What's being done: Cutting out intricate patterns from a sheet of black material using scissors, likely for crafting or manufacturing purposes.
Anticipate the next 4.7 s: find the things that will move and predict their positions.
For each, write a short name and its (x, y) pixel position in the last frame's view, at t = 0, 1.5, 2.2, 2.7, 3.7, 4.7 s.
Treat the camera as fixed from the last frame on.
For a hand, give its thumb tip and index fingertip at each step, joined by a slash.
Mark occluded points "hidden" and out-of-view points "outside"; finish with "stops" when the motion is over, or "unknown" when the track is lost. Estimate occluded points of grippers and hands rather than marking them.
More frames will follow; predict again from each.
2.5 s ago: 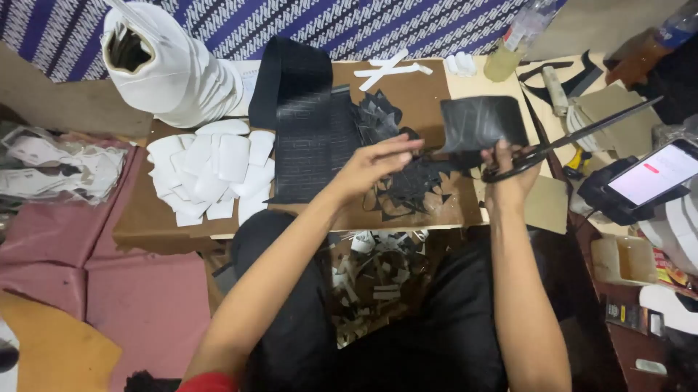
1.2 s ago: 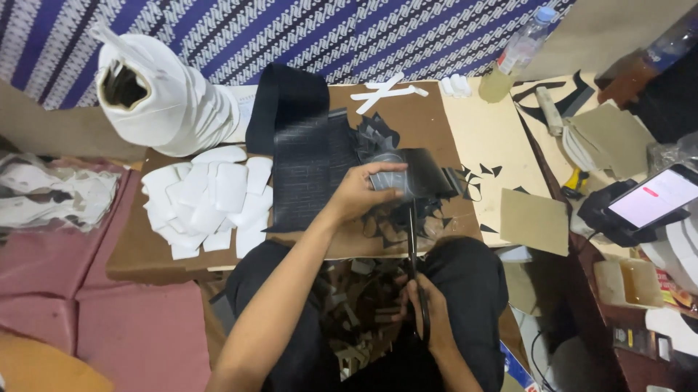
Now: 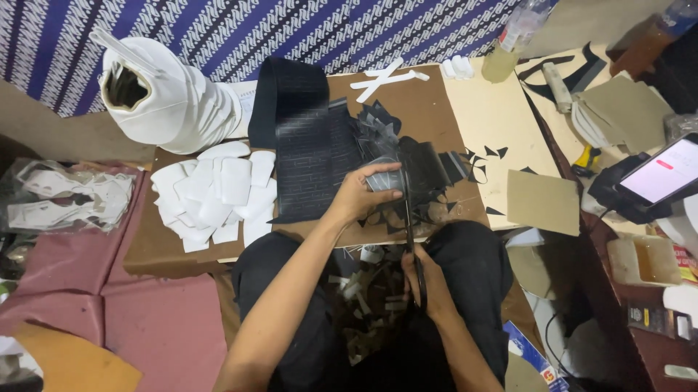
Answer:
large black scissors: (411, 237) (412, 241) (413, 243) (413, 240) (416, 225) (413, 215)
left hand: (403, 198)/(397, 165) (408, 205)/(405, 170) (406, 208)/(403, 168) (406, 214)/(402, 166) (403, 216)/(404, 161) (391, 171)/(389, 184)
right hand: (405, 248)/(399, 269) (411, 253)/(400, 273) (407, 251)/(401, 278) (411, 244)/(403, 271) (419, 232)/(402, 260) (413, 230)/(401, 261)

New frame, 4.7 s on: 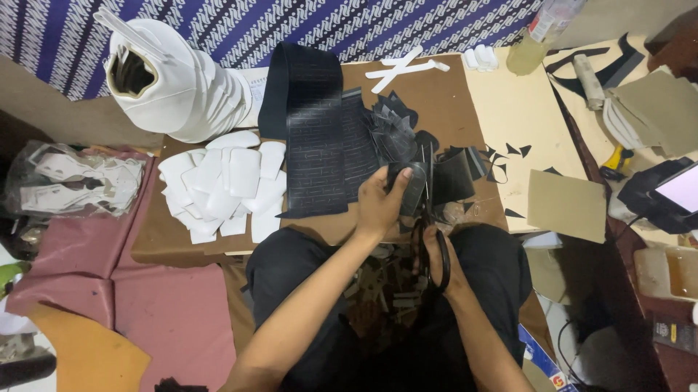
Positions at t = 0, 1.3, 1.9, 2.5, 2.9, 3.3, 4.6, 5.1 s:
small black cut-out piece: (408, 185) (392, 179) (395, 176) (386, 173) (390, 175) stops
left hand: (408, 169)/(404, 183) (397, 170)/(396, 169) (391, 173)/(375, 163) (402, 178)/(391, 159) (407, 182)/(396, 161) (407, 183)/(398, 159) (403, 190)/(403, 161) (402, 174)/(394, 157)
right hand: (429, 232)/(414, 263) (426, 234)/(419, 261) (431, 227)/(412, 259) (413, 231)/(408, 252) (419, 226)/(411, 254) (418, 227)/(410, 256) (425, 230)/(414, 257) (418, 231)/(413, 259)

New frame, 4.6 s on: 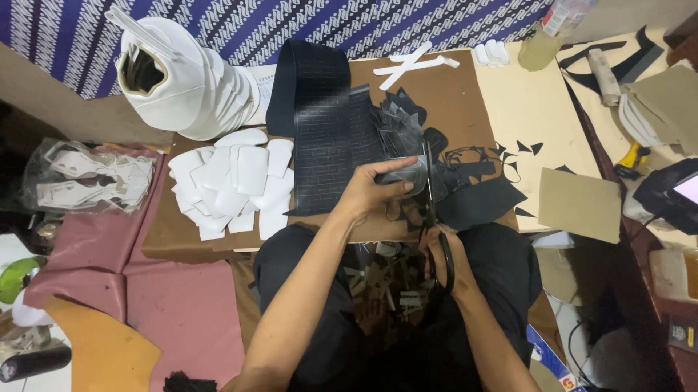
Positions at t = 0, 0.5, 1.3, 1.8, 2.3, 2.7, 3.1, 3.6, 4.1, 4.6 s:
small black cut-out piece: (404, 174) (401, 171) (395, 162) (392, 156) (393, 154) (394, 154) (401, 164) (401, 163) (408, 170) (405, 165)
left hand: (412, 187)/(412, 158) (411, 171)/(402, 154) (412, 174)/(400, 145) (409, 170)/(400, 137) (410, 171)/(408, 134) (412, 177)/(410, 127) (417, 184)/(416, 133) (418, 184)/(417, 134) (424, 191)/(422, 140) (425, 189)/(422, 132)
right hand: (434, 228)/(422, 255) (427, 228)/(421, 257) (424, 229)/(418, 255) (425, 235)/(419, 261) (423, 241)/(419, 264) (423, 238)/(418, 267) (424, 233)/(420, 261) (427, 231)/(421, 263) (426, 231)/(424, 259) (433, 227)/(429, 247)

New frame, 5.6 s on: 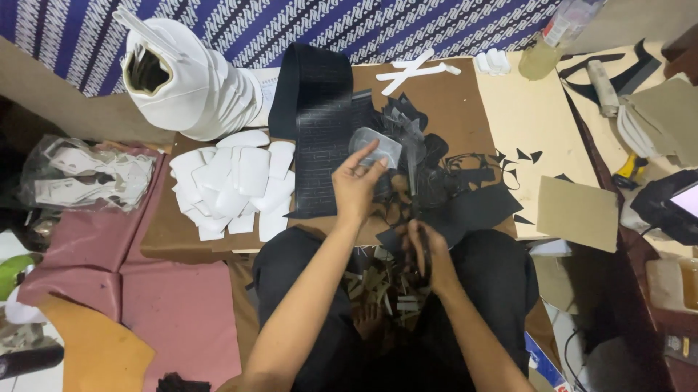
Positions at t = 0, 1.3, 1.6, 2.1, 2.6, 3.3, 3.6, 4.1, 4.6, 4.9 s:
large black scissors: (414, 212) (408, 217) (409, 218) (412, 215) (411, 217) (415, 216) (417, 215) (416, 217) (484, 200) (491, 198)
small black cut-out piece: (375, 148) (383, 154) (380, 154) (388, 158) (385, 160) (404, 180) (403, 179) (400, 177) (404, 184) (423, 166)
left hand: (389, 160)/(376, 138) (394, 176)/(384, 152) (392, 178)/(383, 148) (401, 185)/(392, 148) (394, 167)/(385, 136) (401, 169)/(405, 179) (400, 164)/(404, 176) (399, 168)/(403, 178) (404, 193)/(399, 185) (423, 168)/(419, 165)
right hand: (409, 220)/(396, 234) (409, 233)/(407, 259) (408, 235)/(409, 261) (415, 231)/(406, 255) (415, 228)/(405, 253) (421, 228)/(406, 254) (421, 229)/(411, 255) (414, 234)/(413, 257) (495, 206)/(459, 223) (499, 203)/(462, 222)

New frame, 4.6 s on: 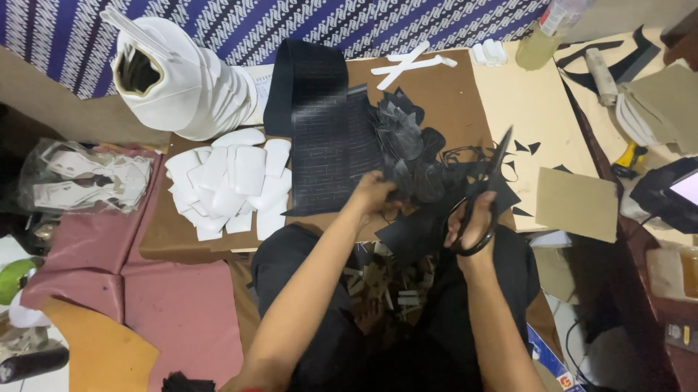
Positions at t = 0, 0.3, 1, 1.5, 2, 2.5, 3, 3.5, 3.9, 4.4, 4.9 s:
large black scissors: (482, 191) (488, 189) (518, 193) (523, 188) (528, 193) (497, 162) (397, 219) (397, 210) (402, 205) (403, 202) (404, 198)
black sheet with traced outlines: (436, 223) (436, 223) (460, 201) (518, 169) (494, 193) (485, 208) (370, 132) (347, 109) (373, 117) (362, 116) (365, 127)
small black cut-out piece: (401, 176) (419, 158) hidden hidden hidden hidden hidden hidden hidden hidden hidden
left hand: (401, 186)/(396, 178) (420, 160)/(416, 157) (433, 231)/(430, 212) (414, 180)/(411, 154) (397, 177)/(402, 149) (421, 193)/(426, 177) (368, 139)/(353, 124) (375, 141)/(358, 125) (387, 153)/(372, 135) (389, 154)/(374, 136) (390, 159)/(377, 143)
right hand: (493, 197)/(457, 214) (497, 193)/(459, 214) (527, 200)/(481, 210) (458, 177)/(481, 166) (469, 178)/(484, 168) (485, 171)/(461, 165) (391, 240)/(385, 244) (395, 222)/(389, 225) (398, 212)/(383, 214) (396, 216)/(383, 208) (393, 212)/(386, 222)

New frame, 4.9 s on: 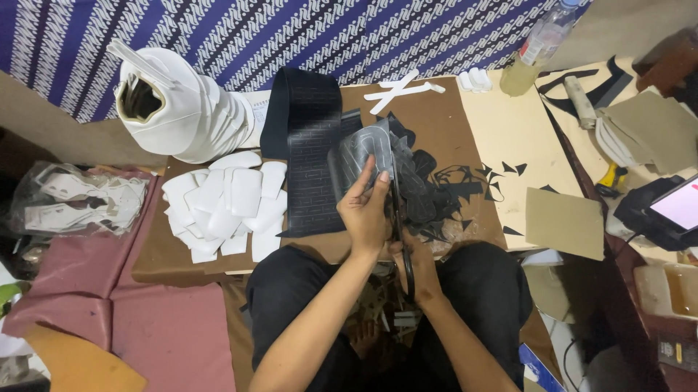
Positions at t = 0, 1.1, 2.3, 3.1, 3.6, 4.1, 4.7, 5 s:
large black scissors: (398, 218) (410, 222) (421, 215) (419, 217) (416, 220) (417, 222) (419, 226) (416, 228)
black sheet with traced outlines: (362, 158) (373, 173) (385, 179) (386, 170) (377, 164) (375, 157) (374, 153) (385, 165)
left hand: (384, 180)/(371, 164) (399, 194)/(386, 175) (407, 203)/(395, 178) (398, 193)/(383, 169) (392, 173)/(375, 150) (395, 171)/(379, 139) (391, 180)/(378, 130) (394, 196)/(391, 142)
right hand: (387, 232)/(381, 241) (401, 232)/(393, 256) (424, 226)/(408, 244) (412, 231)/(406, 246) (412, 237)/(411, 263) (416, 244)/(414, 270) (414, 243)/(405, 259) (420, 245)/(397, 244)

